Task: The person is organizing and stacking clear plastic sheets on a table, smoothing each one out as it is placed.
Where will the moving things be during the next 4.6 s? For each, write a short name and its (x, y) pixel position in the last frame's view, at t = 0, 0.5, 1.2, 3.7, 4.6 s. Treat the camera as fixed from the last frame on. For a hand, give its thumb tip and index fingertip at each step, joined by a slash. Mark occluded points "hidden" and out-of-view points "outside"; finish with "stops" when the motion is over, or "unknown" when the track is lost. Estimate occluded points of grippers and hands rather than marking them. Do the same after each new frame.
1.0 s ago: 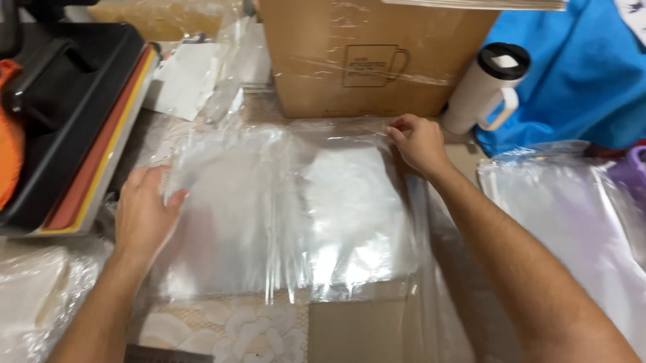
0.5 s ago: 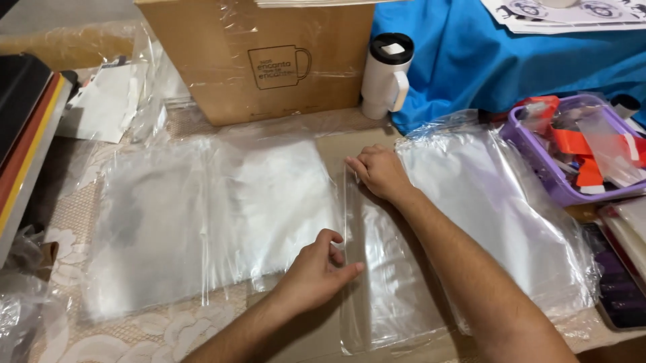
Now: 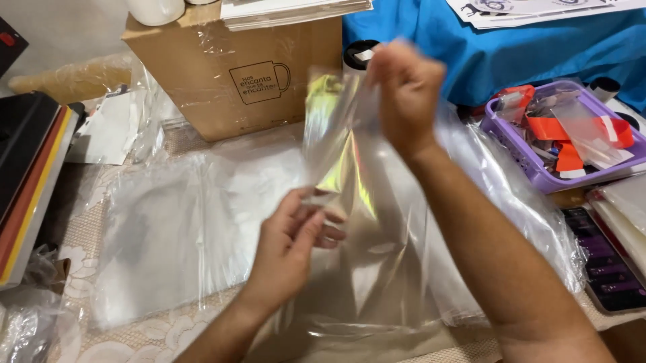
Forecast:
clear plastic sheet: (365, 207) (295, 192) (422, 207) (225, 221) hidden
clear plastic sheet: hidden (392, 293) (392, 293) (414, 201) (250, 220)
left hand: (323, 216)/(331, 195) (247, 140)/(244, 111) (333, 238)/(314, 198) (135, 201)/(119, 191) (235, 194)/(219, 159)
right hand: (386, 50)/(375, 91) (406, 256)/(389, 232) (483, 125)/(484, 104) (426, 105)/(425, 98) (218, 131)/(236, 152)

